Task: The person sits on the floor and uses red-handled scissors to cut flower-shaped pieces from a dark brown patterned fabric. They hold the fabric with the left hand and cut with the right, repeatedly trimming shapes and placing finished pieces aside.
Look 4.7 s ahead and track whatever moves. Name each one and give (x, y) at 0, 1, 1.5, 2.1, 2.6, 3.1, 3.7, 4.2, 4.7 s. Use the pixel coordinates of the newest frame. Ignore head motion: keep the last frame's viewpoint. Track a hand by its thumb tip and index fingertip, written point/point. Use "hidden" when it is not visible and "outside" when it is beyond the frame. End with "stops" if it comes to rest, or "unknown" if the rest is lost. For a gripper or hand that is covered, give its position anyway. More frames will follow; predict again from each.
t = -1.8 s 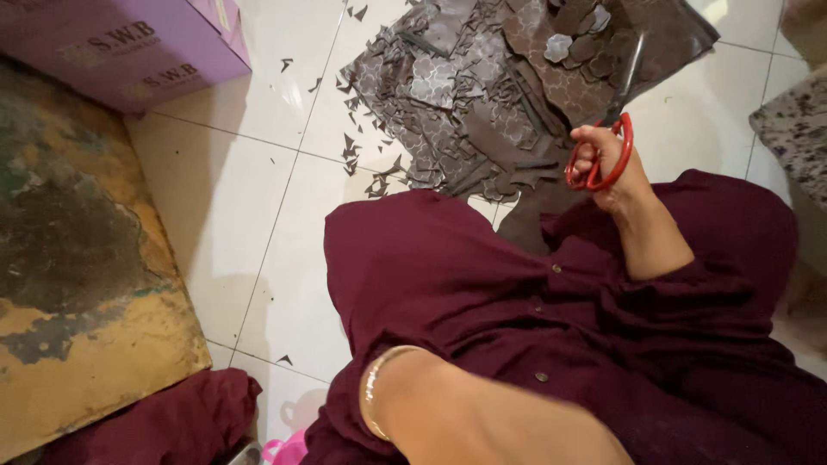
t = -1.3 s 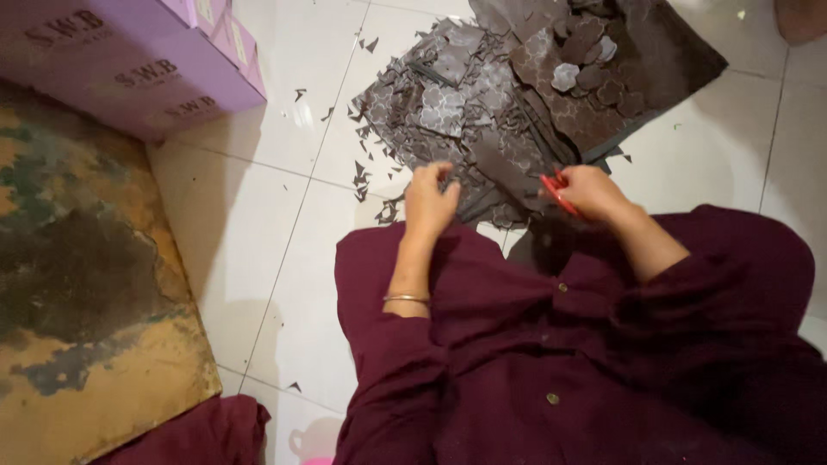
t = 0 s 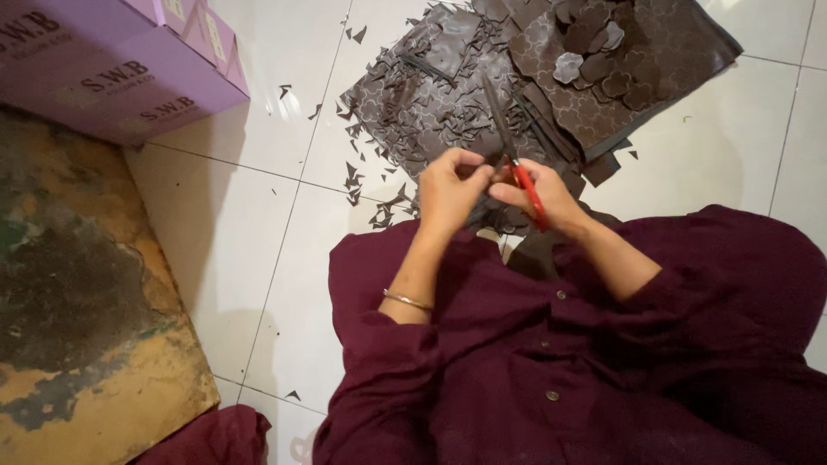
red-handled scissors: (512, 158) (549, 143) (503, 199) (505, 193) (504, 191) stops
small brown fabric piece with flower outlines: (483, 168) (479, 159) (451, 130) (470, 135) (470, 132) (469, 130) (469, 128) (481, 132) (480, 132)
left hand: (486, 170)/(476, 164) (476, 166)/(476, 162) (453, 152)/(445, 142) (472, 158)/(457, 135) (473, 157)/(454, 131) (473, 157)/(453, 130) (472, 154)/(450, 126) (486, 159)/(463, 122) (480, 163)/(453, 123)
right hand: (494, 192)/(500, 185) (524, 163)/(525, 157) (494, 208)/(496, 217) (498, 201)/(494, 218) (501, 200)/(503, 222) (506, 198)/(510, 224) (507, 203)/(513, 225) (508, 198)/(507, 222) (510, 195)/(512, 221)

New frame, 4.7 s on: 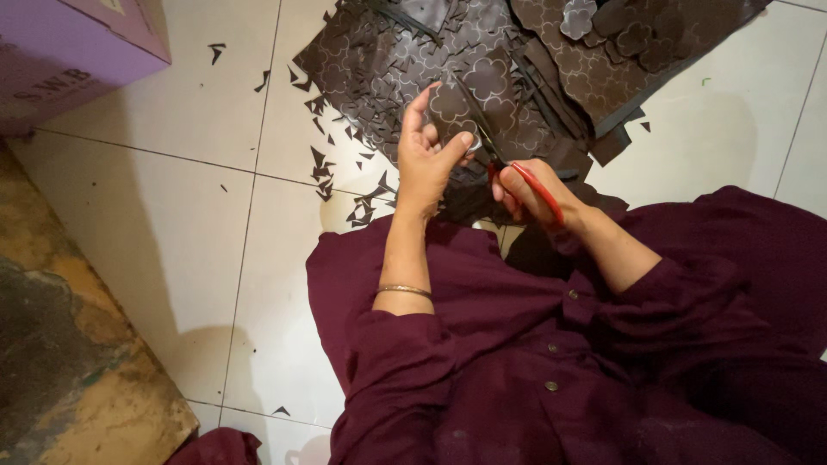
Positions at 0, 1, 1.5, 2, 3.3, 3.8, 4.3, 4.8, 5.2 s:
small brown fabric piece with flower outlines: (470, 99) (478, 106) (456, 92) (429, 92) (455, 89) (453, 88) (455, 90) (457, 92) (458, 96)
left hand: (470, 136)/(436, 86) (466, 143)/(450, 89) (449, 127)/(413, 87) (413, 113)/(396, 102) (435, 117)/(425, 103) (432, 117)/(423, 99) stops
right hand: (503, 171)/(503, 196) (512, 183)/(500, 193) (508, 175)/(499, 197) (519, 177)/(515, 208) (509, 170)/(503, 202) (509, 179)/(507, 198) (513, 177)/(517, 195) stops

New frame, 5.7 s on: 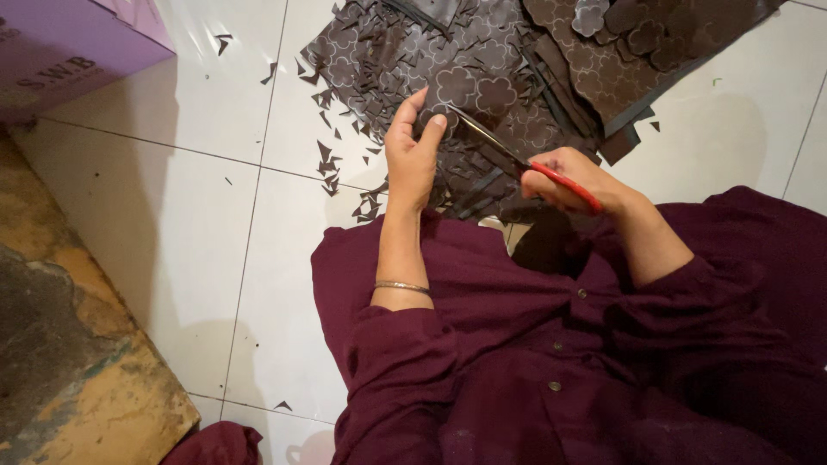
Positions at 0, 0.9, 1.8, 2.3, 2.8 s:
small brown fabric piece with flower outlines: (468, 96) (464, 101) (466, 105) (464, 110) (477, 126)
left hand: (443, 116)/(435, 87) (442, 116)/(436, 90) (446, 122)/(444, 92) (444, 120)/(421, 92) (466, 133)/(420, 62)
right hand: (522, 181)/(533, 196) (517, 185)/(530, 201) (517, 190)/(536, 199) (514, 189)/(522, 201) (508, 187)/(510, 203)

